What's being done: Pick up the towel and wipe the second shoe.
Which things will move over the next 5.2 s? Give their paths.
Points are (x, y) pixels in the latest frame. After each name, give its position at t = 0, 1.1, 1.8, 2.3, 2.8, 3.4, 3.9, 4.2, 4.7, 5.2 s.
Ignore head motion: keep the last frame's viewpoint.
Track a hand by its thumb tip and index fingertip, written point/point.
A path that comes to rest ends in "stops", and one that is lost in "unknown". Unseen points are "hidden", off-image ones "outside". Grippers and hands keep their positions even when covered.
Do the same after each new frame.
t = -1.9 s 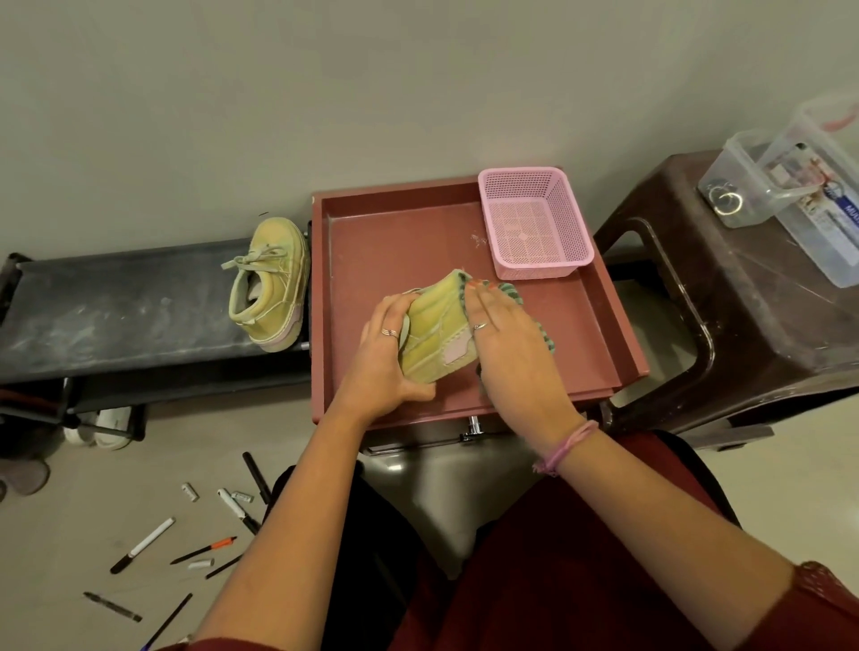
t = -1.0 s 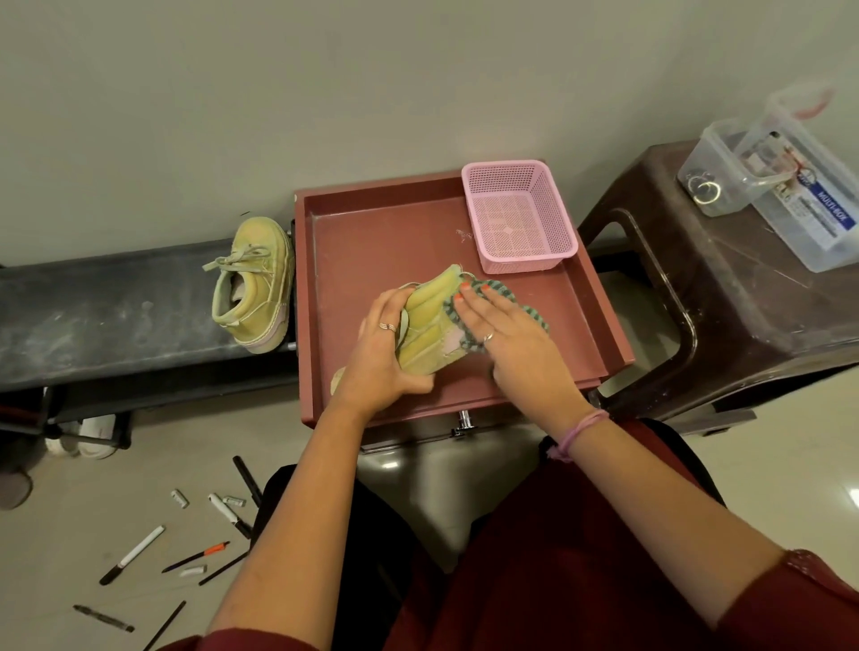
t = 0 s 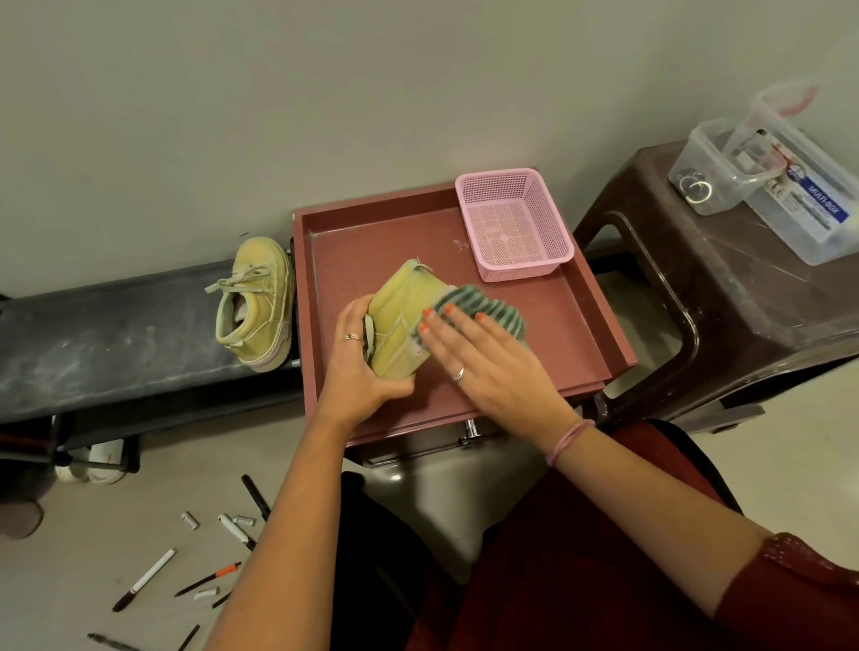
yellow sneaker: (400, 319) (412, 344) (416, 347) (429, 348) (438, 319) (403, 319) (379, 335) (379, 348) (372, 373) (326, 385)
green striped towel: (483, 311) (479, 341) (490, 315) (467, 333) (494, 361) (443, 334) (414, 344) (451, 420) (440, 416) (410, 452)
left hand: (415, 380)/(386, 301) (419, 394)/(397, 310) (419, 407)/(406, 316) (428, 405)/(419, 316) (441, 381)/(413, 281) (446, 364)/(400, 274) (419, 394)/(365, 301) (400, 406)/(354, 311) (376, 440)/(347, 341) (343, 442)/(296, 349)
right hand: (464, 353)/(432, 318) (467, 301)/(409, 300) (470, 337)/(454, 295) (489, 333)/(451, 296) (507, 310)/(466, 262) (455, 326)/(412, 282) (456, 374)/(396, 307) (446, 368)/(406, 308) (421, 369)/(381, 316) (412, 411)/(371, 341)

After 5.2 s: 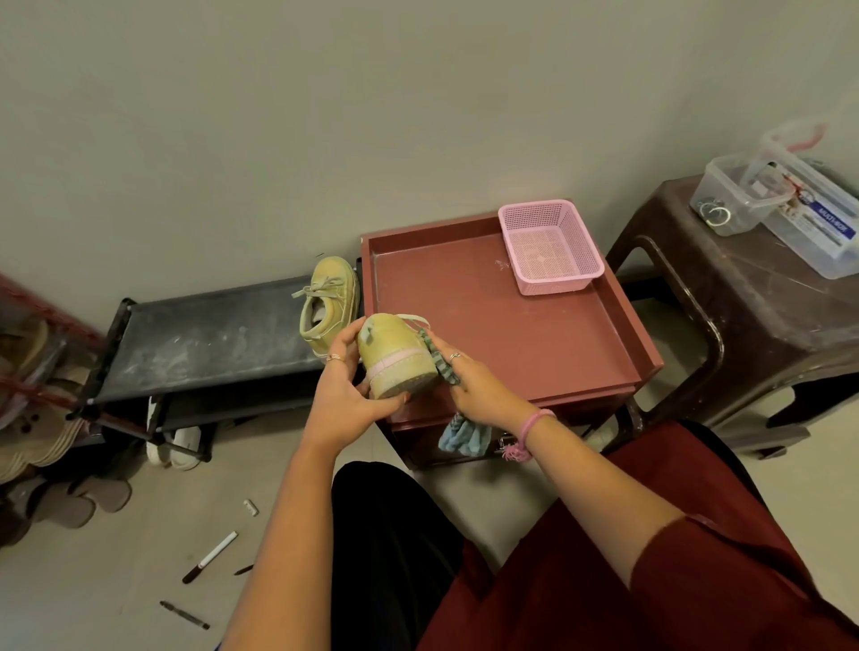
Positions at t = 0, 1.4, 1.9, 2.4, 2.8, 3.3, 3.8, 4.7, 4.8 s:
yellow sneaker: (397, 354) (375, 350) (385, 361) (375, 367) (367, 372) (375, 385) (351, 378) (250, 309) (261, 300)
green striped towel: (459, 419) (457, 420) (461, 431) (451, 447) (406, 454) (461, 416) (463, 379) (462, 302) (464, 300)
left hand: (408, 401)/(378, 324) (391, 388)/(346, 317) (383, 411)/(343, 327) (378, 419)/(330, 343) (373, 426)/(324, 350) (368, 372)/(348, 372) (335, 397)/(309, 401) (277, 333)/(255, 339) (285, 328)/(264, 336)
right hand: (461, 386)/(430, 328) (457, 387)/(421, 336) (464, 399)/(438, 350) (459, 422)/(417, 363) (426, 426)/(395, 364) (460, 394)/(422, 345) (482, 358)/(452, 335) (469, 286)/(471, 267) (472, 285)/(472, 268)

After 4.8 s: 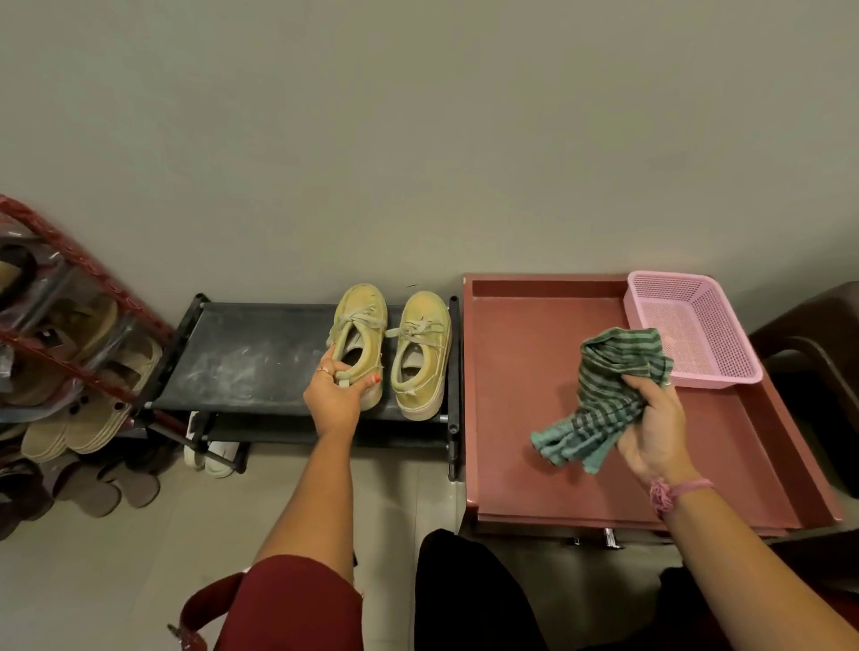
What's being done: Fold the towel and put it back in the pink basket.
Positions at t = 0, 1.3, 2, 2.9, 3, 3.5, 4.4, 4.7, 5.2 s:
green striped towel: (607, 393) (669, 456) outside outside outside outside (809, 416) (776, 382) (700, 314)
left hand: (378, 376)/(354, 380) (666, 458)/(656, 389) (857, 493)/(839, 482) outside outside outside (850, 478)/(793, 452) (801, 420)/(766, 402) (714, 350)/(698, 343)
right hand: (621, 377)/(624, 357) (700, 427)/(699, 380) outside outside outside outside (818, 347)/(793, 336) (776, 338)/(754, 325) (702, 295)/(698, 291)

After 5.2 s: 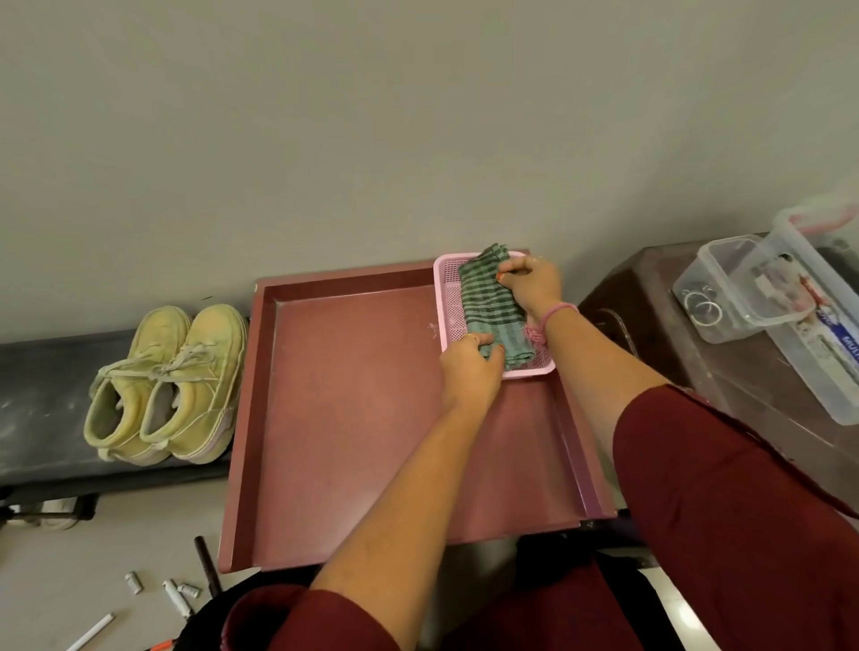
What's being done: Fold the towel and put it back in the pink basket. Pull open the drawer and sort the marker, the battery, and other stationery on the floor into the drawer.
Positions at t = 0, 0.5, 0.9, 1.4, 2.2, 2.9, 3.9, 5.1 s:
reddish-brown drawer: (414, 559) (414, 559) (414, 559) (414, 559) (414, 559) (423, 547) (435, 584) (442, 576)
left hand: (495, 347)/(488, 337) (495, 353)/(489, 356) (503, 343)/(492, 365) (445, 382)/(447, 399) (325, 618)/(336, 619) (293, 634)/(302, 620) outside outside
right hand: (501, 278)/(498, 275) (502, 294)/(502, 290) (501, 296)/(502, 292) (509, 332)/(508, 316) (460, 588)/(441, 572) (447, 620)/(415, 567) outside/(482, 623) outside

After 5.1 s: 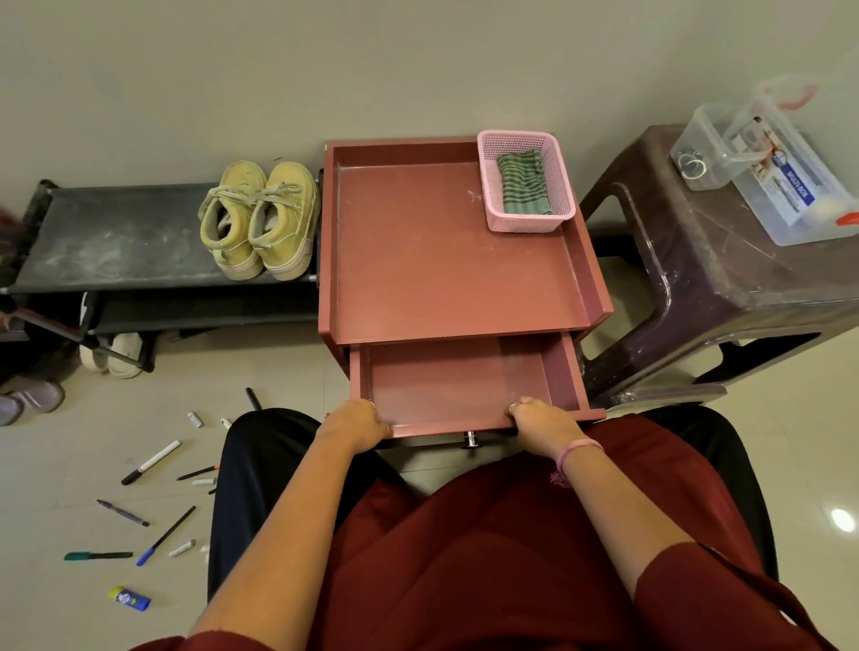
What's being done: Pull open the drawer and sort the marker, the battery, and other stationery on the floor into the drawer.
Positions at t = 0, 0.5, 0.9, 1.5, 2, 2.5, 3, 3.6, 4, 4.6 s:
all-black marker: (254, 399) (254, 399) (254, 399) (254, 399) (254, 399) (258, 405) (242, 387) (238, 383) (260, 374) (256, 382)
white marker with black cap: (226, 430) (226, 430) (226, 430) (226, 430) (226, 430) (228, 432) (189, 422) (216, 388) (239, 380) (234, 388)
white marker with black cap: (152, 462) (152, 462) (152, 462) (152, 462) (152, 462) (152, 462) (152, 462) (152, 462) (148, 459) (155, 438)
left hand: (383, 421)/(372, 424) (178, 387)/(184, 382) (107, 445)/(117, 440) (188, 458)/(192, 456) (237, 453)/(236, 446) (262, 446)/(259, 450) (220, 431)/(217, 426) (188, 441)/(180, 439) (167, 456)/(158, 447) (147, 448)/(142, 442)
right hand: (526, 427)/(509, 417) (403, 352)/(376, 346) (237, 343)/(216, 350) (254, 383)/(237, 386) (269, 414)/(246, 409) (263, 422)/(262, 412) (241, 393)/(237, 386) (214, 387)/(220, 392) (235, 378)/(241, 380) (228, 386)/(237, 390)

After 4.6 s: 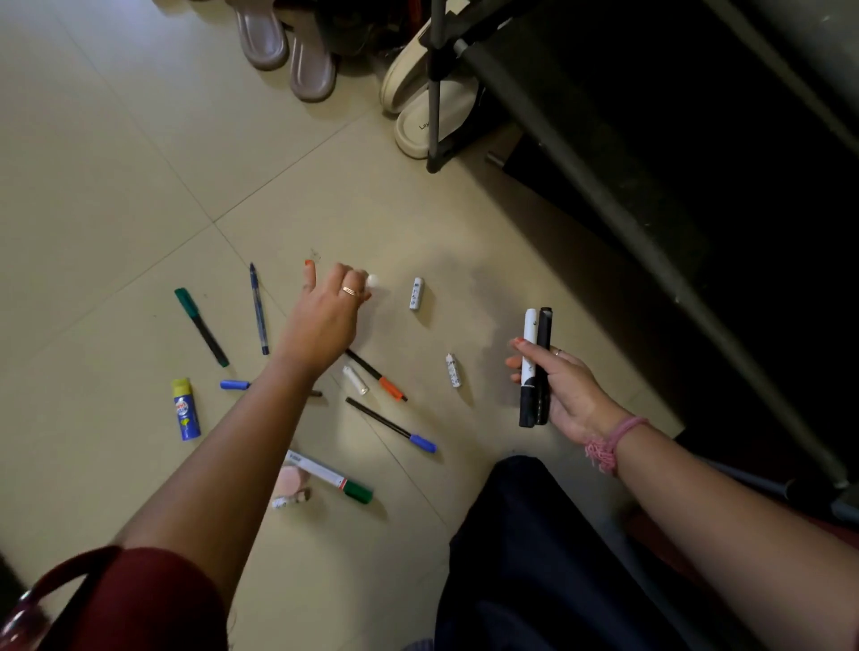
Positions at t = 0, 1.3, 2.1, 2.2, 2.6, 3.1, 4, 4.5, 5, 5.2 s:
all-black marker: (544, 366) (555, 381) hidden hidden hidden hidden outside outside hidden hidden
white marker with black cap: (529, 366) (536, 384) hidden hidden hidden hidden outside outside outside outside
white marker with black cap: (365, 282) (352, 478) hidden hidden hidden hidden outside outside outside outside
white marker with green cap: (330, 477) (347, 455) hidden hidden hidden hidden outside outside outside outside
left hand: (348, 295)/(351, 279) (361, 449)/(359, 457) unknown
right hand: (517, 340)/(510, 345) (520, 364)/(512, 362) unknown

